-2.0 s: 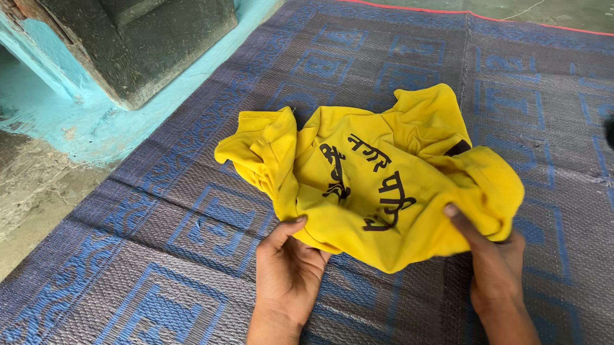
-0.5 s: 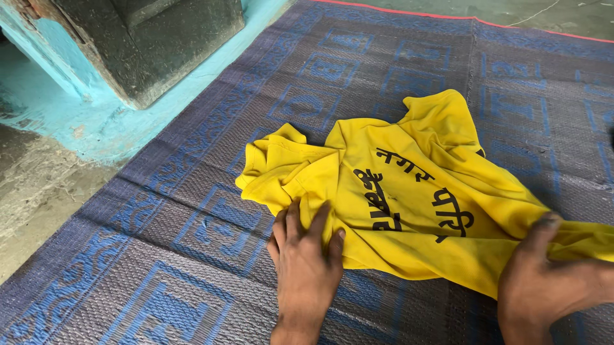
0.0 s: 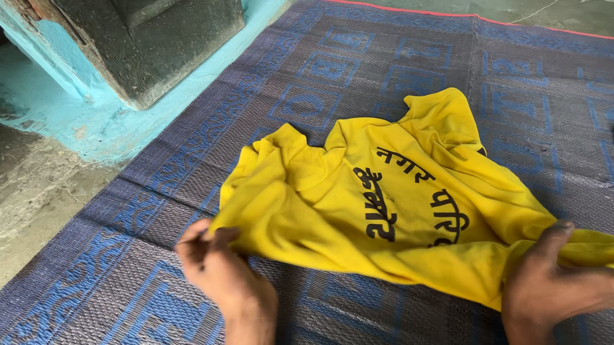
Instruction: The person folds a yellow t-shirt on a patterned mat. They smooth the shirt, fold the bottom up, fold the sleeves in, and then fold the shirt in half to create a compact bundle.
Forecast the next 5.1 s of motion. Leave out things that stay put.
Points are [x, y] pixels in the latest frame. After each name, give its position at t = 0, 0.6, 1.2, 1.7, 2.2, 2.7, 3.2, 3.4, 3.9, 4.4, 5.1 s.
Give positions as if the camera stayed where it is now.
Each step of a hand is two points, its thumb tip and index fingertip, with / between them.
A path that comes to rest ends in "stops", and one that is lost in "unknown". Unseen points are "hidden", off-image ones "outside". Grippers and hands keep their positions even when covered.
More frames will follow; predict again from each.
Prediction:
yellow printed t-shirt: [384, 201] [370, 209] [353, 200] [369, 189] [375, 229] [364, 250] [366, 259] [367, 261] [393, 174] outside [362, 210]
left hand: [227, 231]/[203, 225] [230, 238]/[207, 216] [224, 235]/[194, 217] [163, 302]/[184, 282] [45, 315]/[73, 315] outside outside outside [148, 199]/[161, 183] unknown
right hand: [551, 248]/[587, 260] [509, 223]/[546, 209] [506, 257]/[583, 249] outside outside outside outside outside outside outside outside/[601, 334]

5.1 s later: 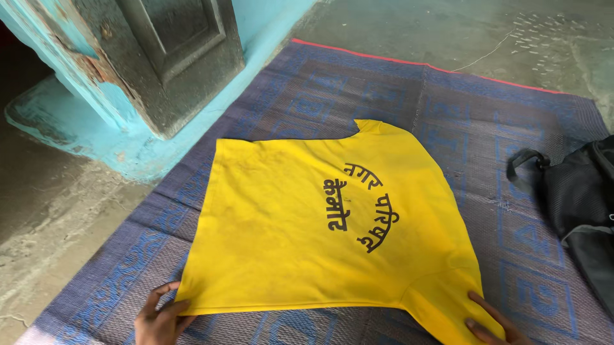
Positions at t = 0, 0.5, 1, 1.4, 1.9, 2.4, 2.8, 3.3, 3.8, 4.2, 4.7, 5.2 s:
left hand: [185, 302]/[184, 289] [235, 258]/[222, 238] [301, 244]/[295, 221] [303, 245]/[297, 223] [292, 240]/[283, 219] [290, 241]/[279, 218] [259, 237]/[243, 218] [237, 241]/[223, 225] [295, 246]/[286, 225] [302, 244]/[294, 224] stops
right hand: [471, 315]/[472, 298] [435, 286]/[443, 260] [374, 245]/[387, 221] [346, 251]/[356, 222] [370, 243]/[376, 223] [347, 255]/[353, 227] [347, 253]/[354, 226] [347, 255]/[353, 227] [347, 255]/[352, 227] [347, 255]/[353, 227] [374, 179]/[374, 165] [362, 166]/[369, 145]

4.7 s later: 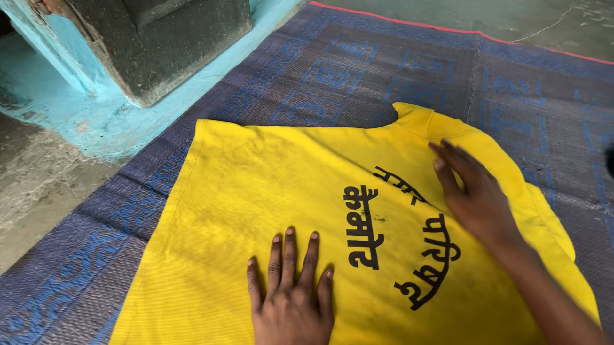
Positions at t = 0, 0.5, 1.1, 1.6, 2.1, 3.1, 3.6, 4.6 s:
left hand: [325, 270]/[311, 234] [325, 269]/[311, 234] [326, 269]/[310, 232] [282, 144]/[277, 127] [268, 148]/[264, 128] [298, 215]/[289, 180] [335, 227]/[326, 195] [318, 222]/[307, 195]
right hand: [439, 170]/[438, 150] [416, 150]/[427, 121] [341, 155]/[347, 133] [349, 146]/[360, 128] [341, 154]/[356, 130] [370, 240]/[384, 205] [368, 241]/[382, 205] [419, 223]/[433, 192]

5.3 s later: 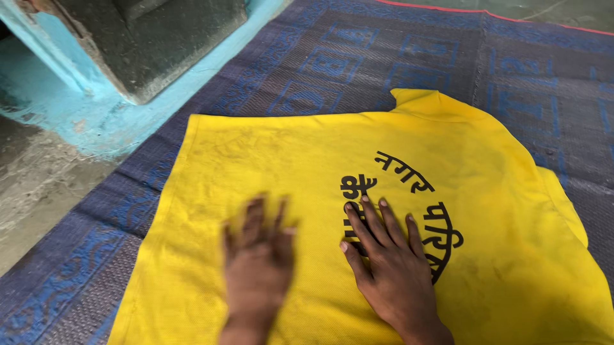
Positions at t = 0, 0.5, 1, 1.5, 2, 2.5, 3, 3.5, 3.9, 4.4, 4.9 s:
yellow printed t-shirt: [355, 227] [355, 227] [355, 227] [355, 227] [355, 227] [355, 227] [355, 227] [355, 227] [357, 233] [360, 237] [360, 202]
left hand: [292, 230]/[281, 198] [322, 286]/[306, 245] [310, 274]/[298, 239] [313, 274]/[308, 243] [279, 270]/[269, 233] [281, 265]/[266, 228] [242, 268]/[224, 236] [185, 325]/[132, 296] outside/[143, 344] [112, 298]/[123, 271] [184, 284]/[136, 246]
right hand: [345, 247]/[353, 208] [348, 246]/[354, 209] [324, 271]/[331, 232] [319, 274]/[327, 236] [321, 273]/[330, 234] [323, 273]/[330, 234] [324, 271]/[331, 234] [539, 276]/[571, 265] [542, 316]/[568, 303] [582, 278]/[609, 265] [587, 274]/[591, 251]

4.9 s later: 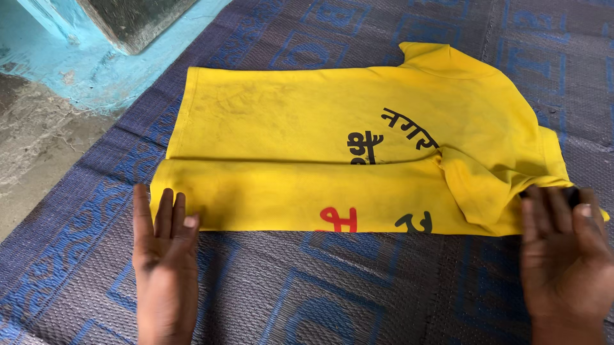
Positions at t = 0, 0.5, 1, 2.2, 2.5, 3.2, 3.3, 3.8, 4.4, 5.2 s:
yellow printed t-shirt: [363, 153] [363, 151] [349, 156] stops
left hand: [191, 227]/[140, 191] [222, 221]/[200, 193] [291, 223]/[287, 186] [295, 220]/[289, 185] [231, 216]/[217, 186] [222, 200]/[203, 171] [234, 201]/[215, 170] [279, 206]/[269, 176] [313, 212]/[311, 179] [291, 201]/[284, 173]
right hand: [581, 214]/[587, 194] [545, 230]/[578, 225] [423, 222]/[421, 210] [382, 221]/[396, 181] [381, 225]/[402, 179] [377, 225]/[402, 181] [380, 220]/[400, 179] [355, 227]/[379, 181] [354, 228]/[377, 180] [342, 225]/[350, 183]

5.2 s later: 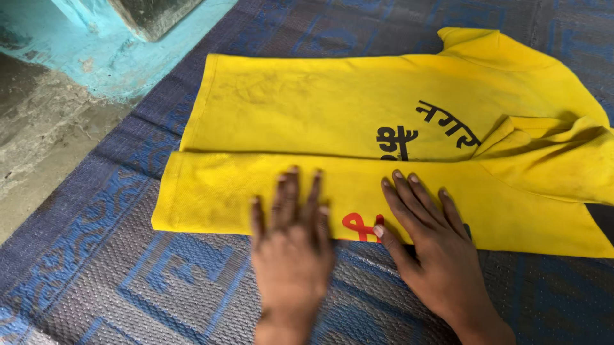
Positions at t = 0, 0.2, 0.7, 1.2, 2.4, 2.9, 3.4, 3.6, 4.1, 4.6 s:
left hand: [322, 201]/[314, 170] [275, 192]/[259, 161] [333, 206]/[321, 174] [333, 206]/[320, 175] [306, 228]/[295, 182] [355, 218]/[345, 176] [229, 199]/[200, 170] [272, 205]/[245, 171] [236, 198]/[208, 169] [360, 219]/[342, 181]
right hand: [378, 229]/[388, 183] [379, 228]/[389, 184] [376, 230]/[387, 184] [374, 229]/[387, 183] [451, 248]/[472, 186] [410, 225]/[421, 178] [377, 233]/[387, 186] [378, 233]/[386, 186] stops

